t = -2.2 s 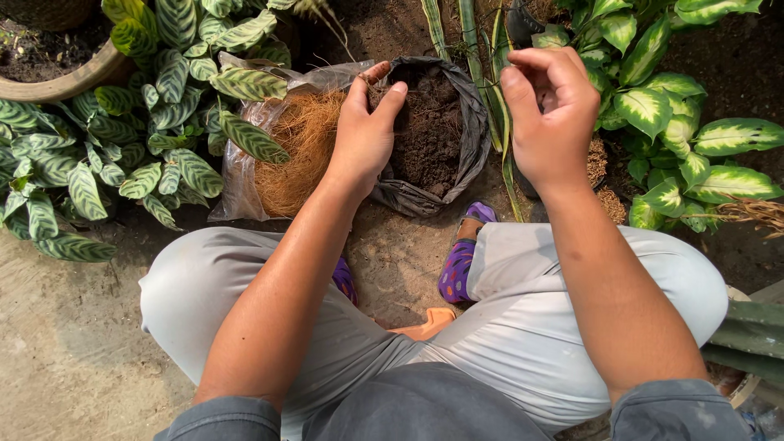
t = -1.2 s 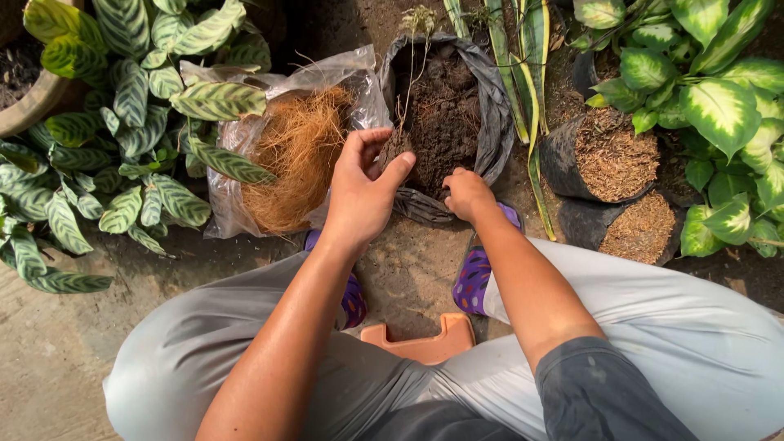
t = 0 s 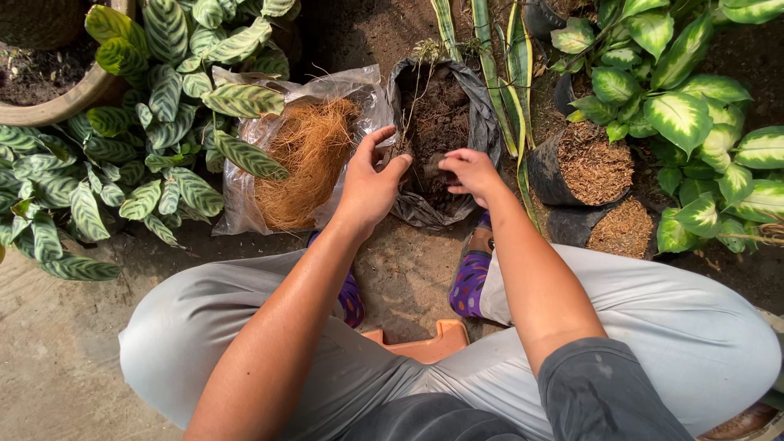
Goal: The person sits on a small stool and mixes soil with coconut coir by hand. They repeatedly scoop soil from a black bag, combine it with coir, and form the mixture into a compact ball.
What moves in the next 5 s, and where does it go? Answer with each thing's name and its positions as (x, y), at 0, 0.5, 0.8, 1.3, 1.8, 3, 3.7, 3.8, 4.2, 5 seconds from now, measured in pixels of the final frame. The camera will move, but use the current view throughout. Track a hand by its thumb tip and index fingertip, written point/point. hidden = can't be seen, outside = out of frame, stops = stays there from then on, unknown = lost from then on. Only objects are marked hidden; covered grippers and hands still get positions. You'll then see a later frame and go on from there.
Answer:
seedling with soil root ball: (394, 152) (395, 145) (409, 142) (439, 140) (440, 139) (449, 144) (451, 146) (452, 149) (427, 144) (437, 149)
clump of dark soil: (435, 165) (451, 95) (478, 113) (474, 127) (472, 127) hidden hidden hidden hidden hidden
left hand: (406, 158)/(392, 131) (411, 151)/(392, 122) (428, 148)/(416, 120) (452, 143)/(447, 129) (449, 139)/(449, 132) (456, 149)/(449, 136) (457, 151)/(452, 140) (456, 153)/(454, 143) (404, 105)/(438, 106) (418, 107)/(441, 112)
right hand: (441, 163)/(440, 160) (459, 101)/(455, 73) (467, 132)/(467, 102) (463, 136)/(464, 116) (466, 131)/(460, 116) (471, 148)/(464, 115) (472, 156)/(469, 124) (471, 156)/(468, 126) (481, 129)/(477, 103) (438, 184)/(440, 138)

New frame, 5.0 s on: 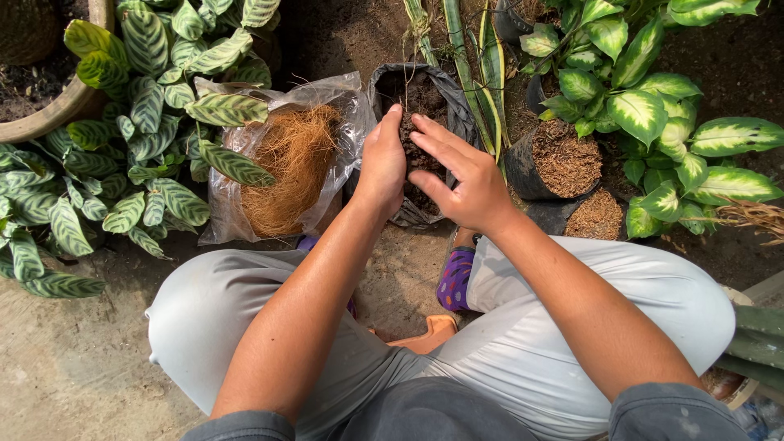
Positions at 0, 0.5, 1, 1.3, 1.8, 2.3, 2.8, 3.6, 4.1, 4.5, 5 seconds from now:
seedling with soil root ball: (413, 145) (424, 139) (416, 137) (419, 139) (406, 144) (409, 143) (406, 139) (400, 143) (404, 130) (403, 135) (403, 124)
left hand: (394, 107)/(417, 112) (412, 117)/(425, 128) (393, 109)/(416, 108) (401, 110)/(427, 115) (370, 109)/(407, 114) (383, 114)/(409, 123) (375, 103)/(411, 104) (374, 101)/(406, 111) (376, 96)/(402, 92) (378, 89)/(414, 98) (367, 73)/(402, 108)
right hand: (415, 175)/(414, 133) (422, 170)/(429, 139) (415, 165)/(423, 126) (420, 166)/(414, 140) (410, 173)/(404, 140) (416, 162)/(404, 131) (412, 178)/(416, 113) (399, 221)/(395, 136) (403, 204)/(409, 105) (403, 198)/(401, 110) (400, 198)/(396, 102)

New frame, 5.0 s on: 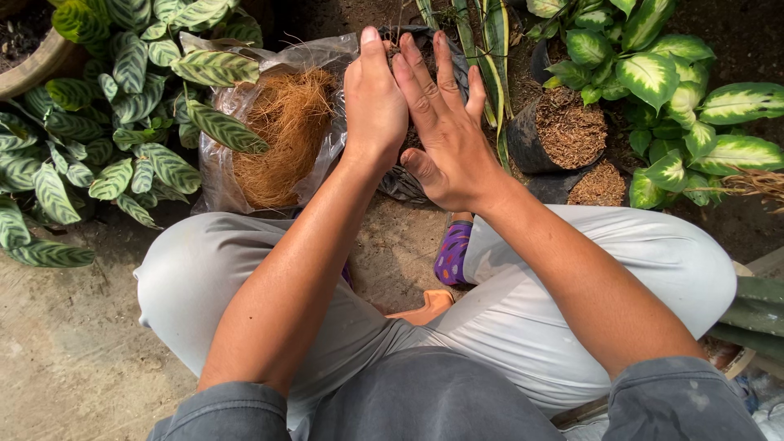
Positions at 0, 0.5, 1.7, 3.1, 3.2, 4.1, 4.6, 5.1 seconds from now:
seedling with soil root ball: (403, 86) (394, 76) (396, 81) (426, 129) (416, 121) (414, 109) (399, 113) (405, 115)
left hand: (366, 32)/(402, 73) (352, 27)/(415, 28) (410, 40)/(410, 58) (404, 74)/(457, 66) (396, 69)/(453, 74) (412, 56)/(422, 86) (392, 73)/(405, 95) (398, 81)/(407, 102)
right hand: (400, 160)/(396, 60) (402, 168)/(405, 68) (505, 79)/outside (417, 175)/(423, 58) (414, 167)/(422, 55) (464, 104)/(463, 101) (439, 193)/(434, 186) (437, 161)/(446, 157)

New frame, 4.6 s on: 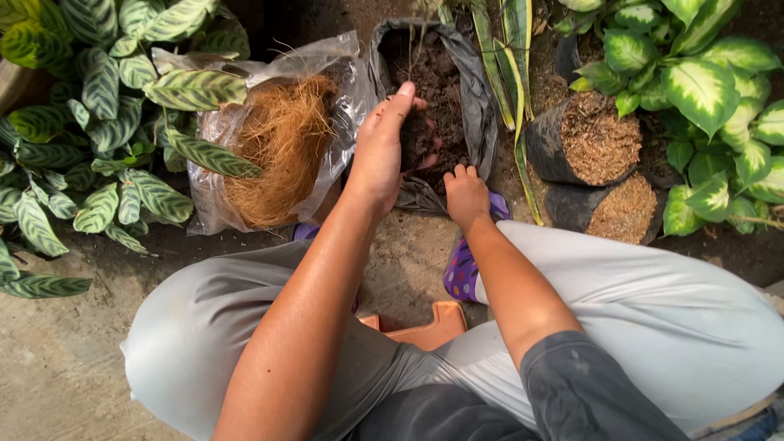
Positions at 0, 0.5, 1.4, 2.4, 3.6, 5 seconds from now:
seedling with soil root ball: (414, 132) (421, 131) (416, 113) (454, 132) (440, 119) (492, 118)
clump of dark soil: hidden (454, 161) (474, 44) hidden hidden hidden
left hand: (406, 87)/(422, 108) (414, 91)/(424, 112) (381, 73)/(429, 89) (476, 103)/(473, 80) (457, 97)/(458, 88) (474, 80)/(500, 73)
right hand: (456, 191)/(450, 182) (454, 156)/(464, 149) (465, 48)/(468, 25) (487, 186)/(499, 165) (456, 178)/(486, 131) (525, 187)/(571, 59)

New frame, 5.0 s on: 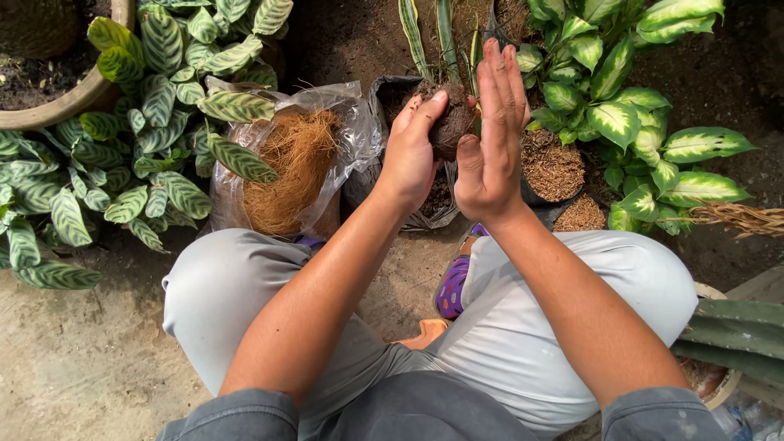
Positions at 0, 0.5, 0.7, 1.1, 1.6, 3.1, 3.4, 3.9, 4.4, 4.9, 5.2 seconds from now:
seedling with soil root ball: (450, 120) (445, 131) (448, 132) (447, 125) (461, 160) (450, 155) (442, 145) (425, 149) (434, 155) (416, 158) (425, 155)
left hand: (436, 93)/(453, 91) (411, 96)/(461, 88) (416, 101)/(458, 88) (383, 85)/(455, 87) (415, 131)/(476, 122) (392, 109)/(469, 116) (381, 96)/(460, 106) (369, 102)/(437, 116) (393, 102)/(448, 123) (386, 128)/(414, 126) (380, 114)/(421, 123)
right hand: (464, 135)/(483, 62) (445, 178)/(462, 90) (443, 181)/(468, 93) (478, 183)/(478, 79) (466, 182)/(469, 85) (486, 162)/(469, 124) (468, 173)/(478, 130) (437, 168)/(434, 144) (447, 176)/(448, 147) (422, 184)/(423, 163) (430, 183)/(440, 145)

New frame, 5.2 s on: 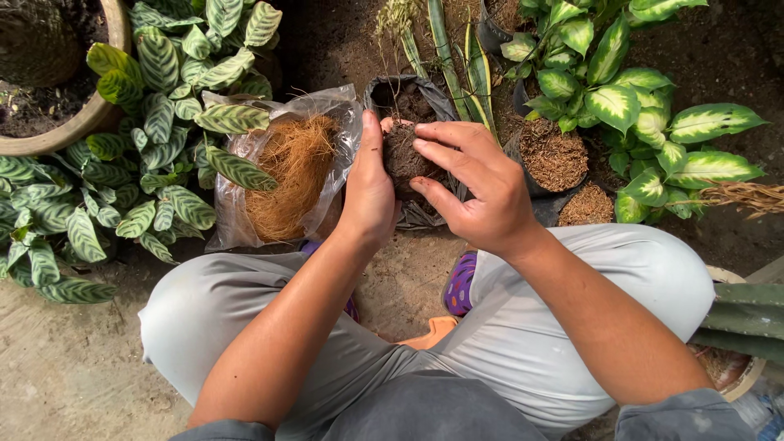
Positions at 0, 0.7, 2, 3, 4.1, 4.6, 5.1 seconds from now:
left hand: (362, 117)/(406, 123) (378, 125)/(411, 131) (379, 119)/(397, 132) (386, 118)/(391, 117) (375, 116)/(396, 124) (373, 122)/(395, 133) (364, 104)/(413, 103)
right hand: (413, 183)/(417, 144) (403, 181)/(406, 158) (397, 212)/(400, 171) (434, 202)/(431, 149) (407, 196)/(412, 140) (399, 206)/(410, 128) (411, 218)/(412, 131)

